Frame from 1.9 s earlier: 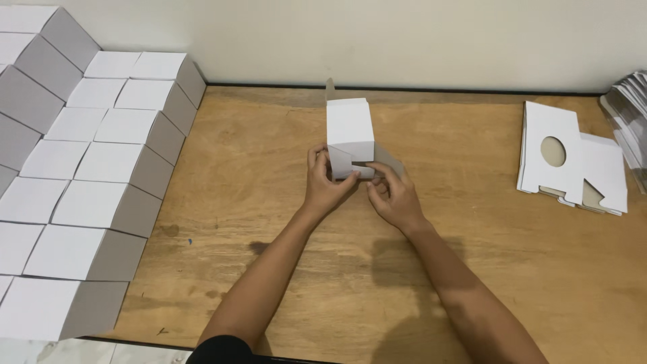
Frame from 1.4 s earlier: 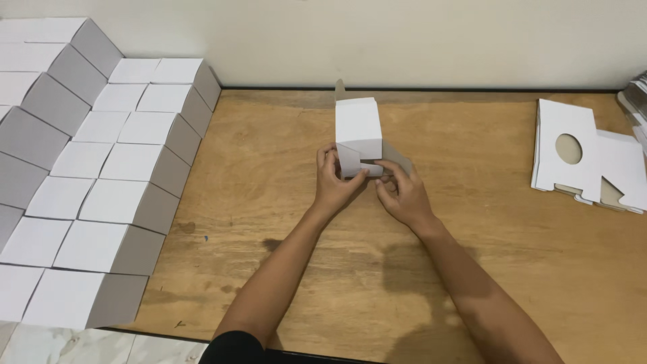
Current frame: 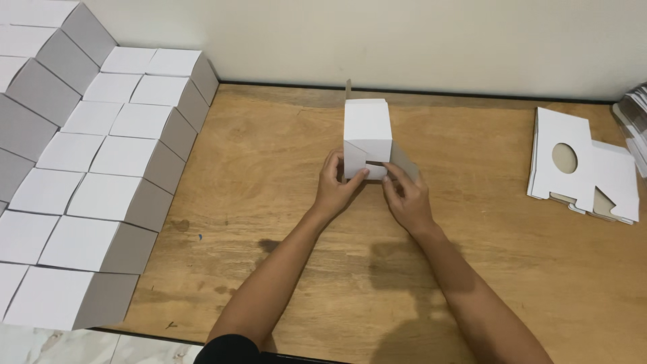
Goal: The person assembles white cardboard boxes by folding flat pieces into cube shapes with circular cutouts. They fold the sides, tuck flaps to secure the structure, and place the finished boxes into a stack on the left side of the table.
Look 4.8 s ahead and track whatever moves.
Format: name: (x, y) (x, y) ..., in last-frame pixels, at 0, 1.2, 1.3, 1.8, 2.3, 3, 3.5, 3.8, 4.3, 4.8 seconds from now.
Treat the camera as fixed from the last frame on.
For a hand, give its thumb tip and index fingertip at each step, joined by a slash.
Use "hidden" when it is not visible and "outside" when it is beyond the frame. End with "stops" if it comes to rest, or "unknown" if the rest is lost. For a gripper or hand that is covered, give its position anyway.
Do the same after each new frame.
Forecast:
left hand: (369, 169)/(354, 161) (367, 173)/(353, 161) (366, 174)/(353, 160) (367, 175)/(353, 163) (367, 176)/(354, 163) (368, 177)/(356, 164) (369, 176)/(356, 165) (370, 177)/(357, 164) (374, 184)/(358, 168) (374, 186)/(353, 173)
right hand: (387, 178)/(383, 164) (380, 192)/(399, 158) (378, 199)/(396, 159) (380, 191)/(398, 152) (380, 193)/(399, 152) (381, 191)/(402, 151) (381, 190)/(403, 150) (380, 191)/(407, 151) (378, 193)/(401, 159) (379, 194)/(393, 163)

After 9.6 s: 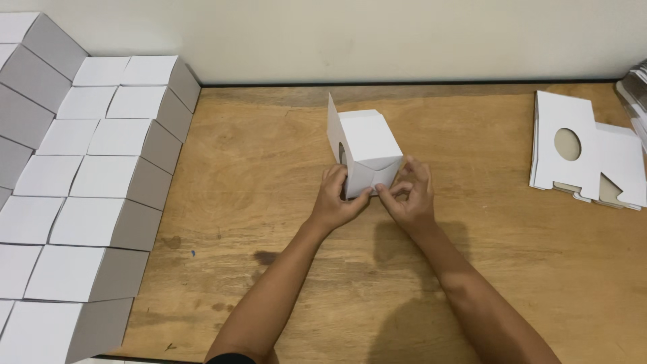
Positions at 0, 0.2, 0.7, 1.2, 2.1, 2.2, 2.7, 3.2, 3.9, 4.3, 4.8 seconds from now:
white cardboard box with round cutout: (369, 154) (367, 154) (363, 155) (362, 161) (369, 161) (370, 160) (385, 155) (378, 165) (377, 185) (377, 189) (379, 191)
left hand: (369, 191)/(356, 180) (370, 191)/(360, 180) (371, 189)/(362, 177) (371, 200)/(363, 178) (370, 195)/(364, 172) (369, 195)/(363, 172) (374, 203)/(340, 148) (359, 187)/(339, 144) (344, 196)/(349, 144) (333, 198)/(358, 151) (353, 196)/(355, 151)
right hand: (382, 184)/(411, 155) (379, 187)/(411, 151) (374, 189)/(403, 150) (366, 198)/(406, 143) (368, 200)/(410, 147) (366, 200)/(408, 147) (368, 196)/(423, 156) (362, 203)/(398, 191) (404, 218)/(411, 159) (423, 210)/(411, 150) (409, 202)/(405, 149)

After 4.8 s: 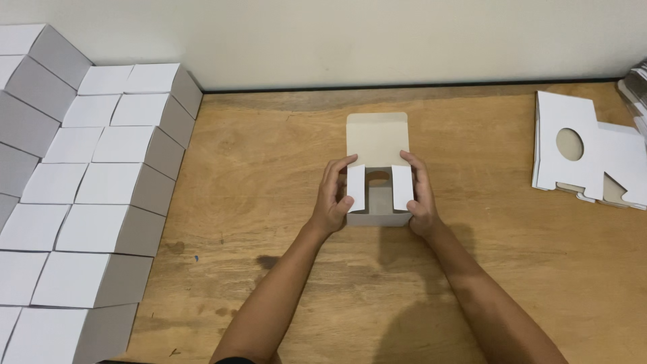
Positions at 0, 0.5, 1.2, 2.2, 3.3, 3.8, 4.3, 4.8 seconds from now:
left hand: (353, 199)/(354, 155) (356, 203)/(353, 151) (349, 212)/(355, 158) (354, 221)/(357, 182) (347, 233)/(351, 182) (351, 216)/(353, 180) (351, 220)/(359, 184) (355, 222)/(359, 183)
right hand: (409, 205)/(405, 152) (411, 205)/(402, 160) (409, 207)/(403, 164) (404, 223)/(391, 185) (412, 231)/(402, 181) (407, 212)/(402, 181) (407, 215)/(396, 187) (407, 215)/(396, 187)

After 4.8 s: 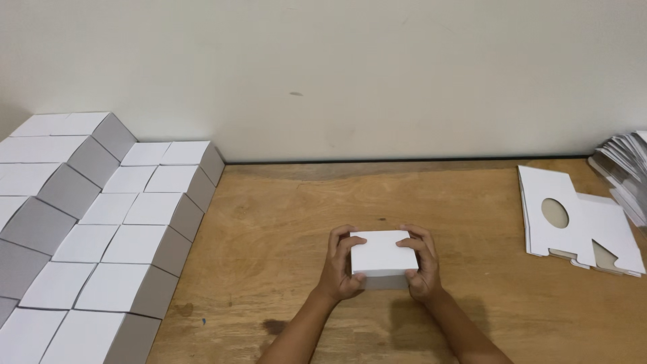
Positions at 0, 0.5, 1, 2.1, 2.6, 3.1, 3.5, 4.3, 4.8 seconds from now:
left hand: (362, 276)/(365, 240) (360, 269)/(365, 242) (363, 269)/(366, 244) (363, 267)/(366, 242) (366, 268)/(370, 245) (365, 265)/(371, 247) (369, 265)/(348, 246) (365, 265)/(365, 252) (358, 262)/(363, 253)
right hand: (410, 271)/(398, 245) (407, 276)/(399, 241) (404, 267)/(398, 243) (402, 268)/(397, 245) (405, 265)/(397, 245) (405, 267)/(396, 247) (408, 258)/(422, 237) (413, 266)/(393, 248) (409, 264)/(394, 246)

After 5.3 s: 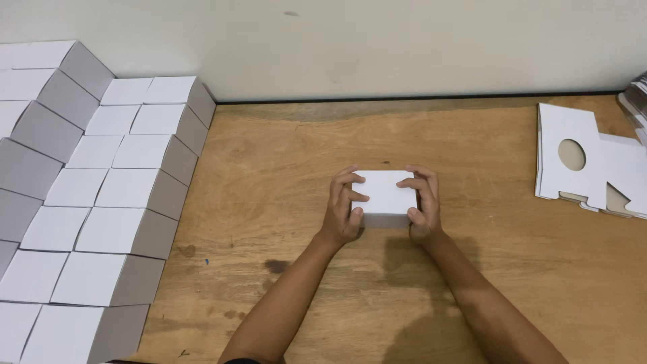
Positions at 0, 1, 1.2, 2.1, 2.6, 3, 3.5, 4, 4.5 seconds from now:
white cardboard box with round cutout: (384, 197) (387, 184) (387, 182) (378, 186) (368, 191) (282, 172) (130, 94) (103, 78) (95, 67)
left hand: (360, 207)/(364, 200) (368, 197)/(369, 167) (350, 181)/(362, 164) (353, 182)/(342, 148) (340, 197)/(333, 157) (244, 175)/(246, 139) (79, 95)/(104, 84) (81, 83)/(75, 90) (126, 98)/(95, 83)
right hand: (409, 211)/(400, 187) (411, 192)/(420, 163) (400, 189)/(414, 157) (408, 184)/(406, 154) (391, 206)/(403, 162) (306, 191)/(310, 138) (155, 115)/(141, 68) (124, 103)/(117, 62) (144, 111)/(119, 84)

